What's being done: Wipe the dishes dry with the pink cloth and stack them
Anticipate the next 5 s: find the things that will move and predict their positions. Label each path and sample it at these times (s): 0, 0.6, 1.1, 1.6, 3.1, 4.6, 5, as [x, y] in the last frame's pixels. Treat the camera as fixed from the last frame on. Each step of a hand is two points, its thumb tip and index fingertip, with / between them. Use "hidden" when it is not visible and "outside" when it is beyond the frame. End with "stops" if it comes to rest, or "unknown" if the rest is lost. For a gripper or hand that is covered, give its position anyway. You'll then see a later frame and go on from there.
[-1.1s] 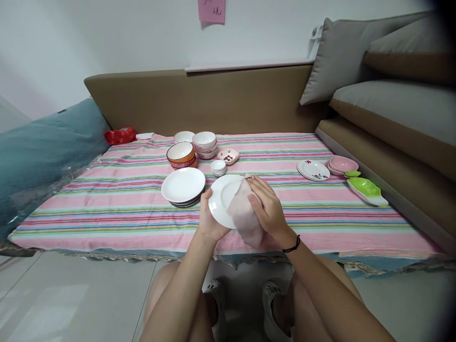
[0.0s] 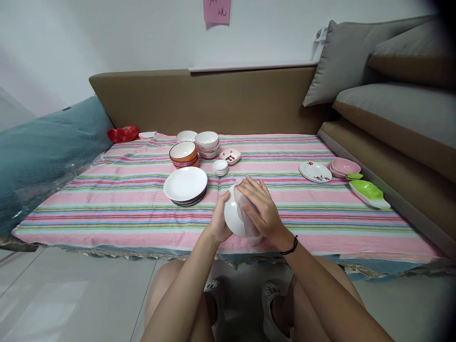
white plate with red flowers: [240, 210] [227, 197] [228, 199] [229, 201] [226, 196] [220, 193] [236, 207]
pink cloth: [250, 209] [232, 195] [237, 199] [241, 209] [242, 206] [239, 202] [245, 209]
left hand: [228, 191]/[244, 187] [206, 184]/[231, 178] [208, 184]/[233, 180] [218, 187]/[237, 182] [207, 186]/[225, 177] [195, 184]/[215, 174] [224, 190]/[237, 184]
right hand: [244, 205]/[235, 187] [241, 221]/[231, 224] [251, 201]/[243, 203] [237, 210]/[231, 189] [244, 209]/[232, 199] [245, 204]/[238, 185] [246, 203]/[238, 184]

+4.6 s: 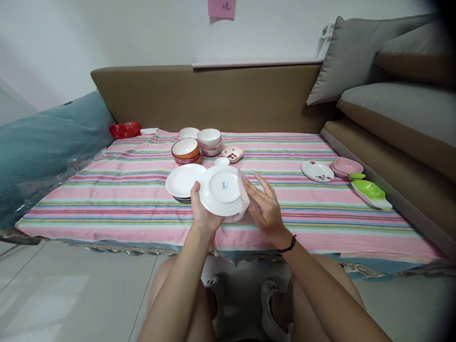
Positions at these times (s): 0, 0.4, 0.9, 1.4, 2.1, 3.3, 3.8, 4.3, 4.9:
white plate with red flowers: [222, 190] [238, 204] [236, 200] [220, 189] [226, 192] [238, 199] [238, 202] [242, 208] [252, 189]
pink cloth: [242, 199] [248, 205] [237, 193] [224, 186] [246, 204] [240, 195] [241, 200] [245, 201] [255, 218]
left hand: [198, 180]/[218, 171] [227, 187]/[239, 181] [218, 183]/[242, 182] [196, 179]/[220, 172] [202, 179]/[222, 172] [221, 185]/[239, 182] [232, 190]/[239, 185] [236, 188]/[244, 183] [252, 192]/[246, 173]
right hand: [248, 201]/[241, 182] [249, 200]/[241, 181] [237, 216]/[226, 212] [244, 212]/[234, 210] [256, 199]/[244, 187] [240, 216]/[231, 220] [254, 196]/[250, 201] [235, 203]/[238, 179] [260, 184]/[256, 182]

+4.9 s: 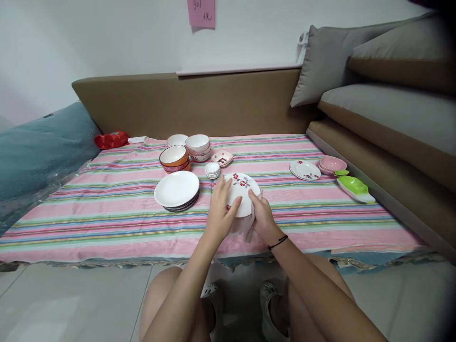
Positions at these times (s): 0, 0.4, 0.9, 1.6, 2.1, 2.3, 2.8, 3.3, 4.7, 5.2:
white plate with red flowers: [240, 195] [239, 192] [223, 185] [214, 179] [231, 186] [249, 189] [313, 169] [307, 165] stops
pink cloth: [247, 223] [249, 221] [263, 191] [275, 188] [266, 217] [261, 210] stops
left hand: [239, 198]/[233, 179] [231, 195]/[231, 198] [211, 192]/[211, 197] [201, 189]/[202, 191] [219, 192]/[219, 197] [235, 195]/[243, 197] [248, 245]/[241, 209] stops
right hand: [248, 189]/[244, 187] [261, 179]/[250, 187] [287, 172]/[273, 169] [261, 200]/[262, 197] [257, 186]/[247, 194] [260, 182]/[256, 184] [323, 172]/[321, 175] [313, 172]/[313, 173] [313, 174]/[317, 174] [316, 170]/[316, 169]

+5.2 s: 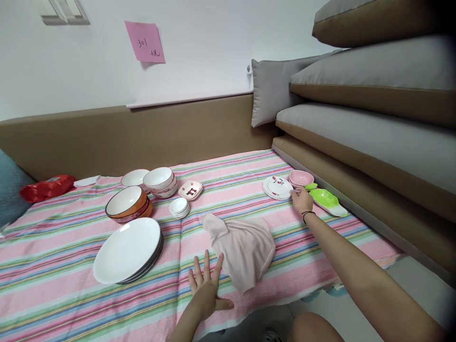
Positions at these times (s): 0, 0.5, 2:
white plate with red flowers: [279, 187] [279, 187] [302, 279]
pink cloth: [244, 249] [244, 249] outside
left hand: [230, 313]/[218, 258] [232, 312]/[219, 258] [219, 302]/[216, 313]
right hand: [291, 190]/[291, 188] [278, 200]/[274, 194] outside

